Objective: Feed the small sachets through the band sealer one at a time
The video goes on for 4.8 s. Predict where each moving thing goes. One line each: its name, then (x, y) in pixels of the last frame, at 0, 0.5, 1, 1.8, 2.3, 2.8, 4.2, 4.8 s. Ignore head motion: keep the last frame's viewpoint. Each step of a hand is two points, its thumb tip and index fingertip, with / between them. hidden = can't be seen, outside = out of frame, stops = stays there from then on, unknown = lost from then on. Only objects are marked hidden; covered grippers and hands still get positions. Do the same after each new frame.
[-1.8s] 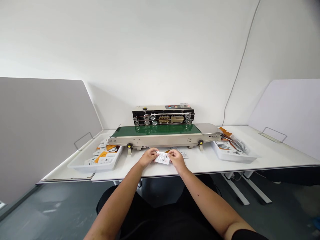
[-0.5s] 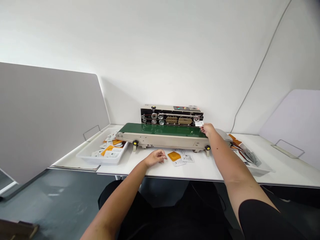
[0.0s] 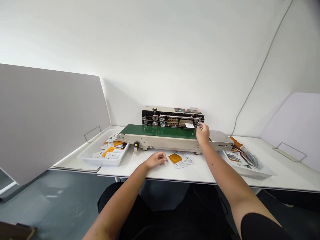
white printed sachet: (188, 160) (186, 160) (193, 157) (169, 167) (168, 169) (216, 119) (157, 122) (157, 122)
white printed sachet: (179, 164) (179, 164) (179, 164) (179, 164) (179, 164) (179, 164) (178, 164) (186, 158)
right hand: (197, 128)/(197, 126) (185, 162)/(183, 156) (198, 154)/(193, 154) (171, 161)/(173, 156) (169, 166)/(168, 165) (214, 124)/(215, 122) (176, 166)/(176, 157) (185, 160)/(186, 155)

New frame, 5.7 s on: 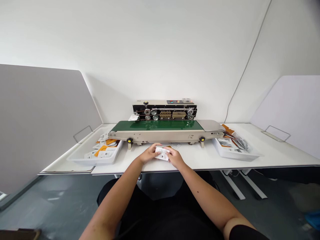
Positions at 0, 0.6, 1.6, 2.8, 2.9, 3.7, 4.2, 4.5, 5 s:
white printed sachet: (162, 154) (164, 154) (196, 117) (169, 117) stops
orange sachet: (168, 150) (168, 150) (168, 150) (161, 163) (165, 156) (166, 153) (166, 158) (166, 159) (164, 153)
right hand: (166, 153)/(164, 148) (168, 150)/(167, 148) (197, 118)/(198, 117) (164, 167)/(161, 165) (168, 156)/(166, 155) (167, 152)/(167, 150) (166, 153)/(164, 153) (166, 153)/(165, 154) (167, 154)/(167, 148)

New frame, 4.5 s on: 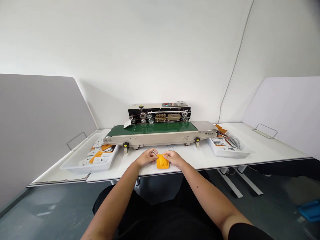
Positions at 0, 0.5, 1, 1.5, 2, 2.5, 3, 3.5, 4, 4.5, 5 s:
orange sachet: (162, 161) (161, 155) (160, 157) (162, 154) (160, 160) (162, 160) (161, 158) (160, 155) (160, 155) (177, 119) (189, 117)
left hand: (158, 157)/(157, 155) (158, 155)/(158, 150) (157, 153)/(157, 150) (157, 153)/(158, 148) (157, 154)/(158, 153) (158, 155)/(156, 154) (157, 153)/(156, 152) (155, 150)/(154, 150) (155, 150)/(154, 149) (153, 149)/(152, 147) (152, 149)/(152, 148)
right hand: (163, 156)/(162, 156) (163, 157)/(163, 150) (163, 158)/(163, 154) (165, 154)/(166, 152) (162, 157)/(163, 156) (164, 157)/(163, 153) (166, 154)/(165, 152) (166, 156)/(163, 149) (164, 156)/(163, 149) (183, 124)/(185, 117) (192, 119)/(196, 116)

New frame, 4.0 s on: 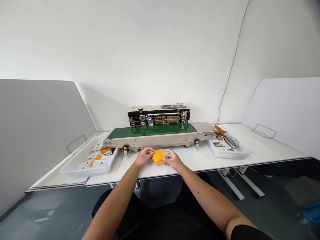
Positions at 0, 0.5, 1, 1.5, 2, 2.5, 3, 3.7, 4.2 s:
orange sachet: (159, 157) (175, 121) (187, 119) (177, 122) (156, 125) stops
white printed sachet: hidden (172, 150) (172, 150) (172, 150) (169, 153) (166, 161) (161, 170) (161, 164) (164, 165)
left hand: (155, 152)/(153, 151) (152, 151)/(152, 150) (152, 151)/(151, 150) (152, 151)/(152, 151) (153, 152)/(152, 151) (154, 152)/(153, 152) (154, 153)/(154, 153) (157, 159)/(155, 158) (156, 157)/(154, 156)
right hand: (163, 158)/(163, 151) (183, 126)/(184, 119) (191, 121)/(195, 117) (182, 120)/(185, 119) (168, 156)/(164, 152) (164, 164)/(161, 156) (164, 168)/(160, 167) (161, 158)/(161, 159) (165, 161)/(163, 157)

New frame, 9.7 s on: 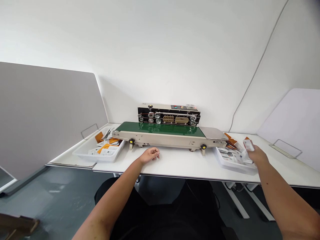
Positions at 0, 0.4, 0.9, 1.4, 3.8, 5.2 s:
bunch of white and orange sachets: hidden (194, 140) (167, 158) (165, 160) (162, 157) (162, 157)
white printed sachet: hidden hidden hidden hidden (182, 123) (152, 121)
left hand: (161, 153)/(159, 155) (161, 153)/(159, 154) (164, 161)/(167, 151) (162, 157)/(165, 155) (162, 158)/(163, 153) (160, 155)/(162, 151)

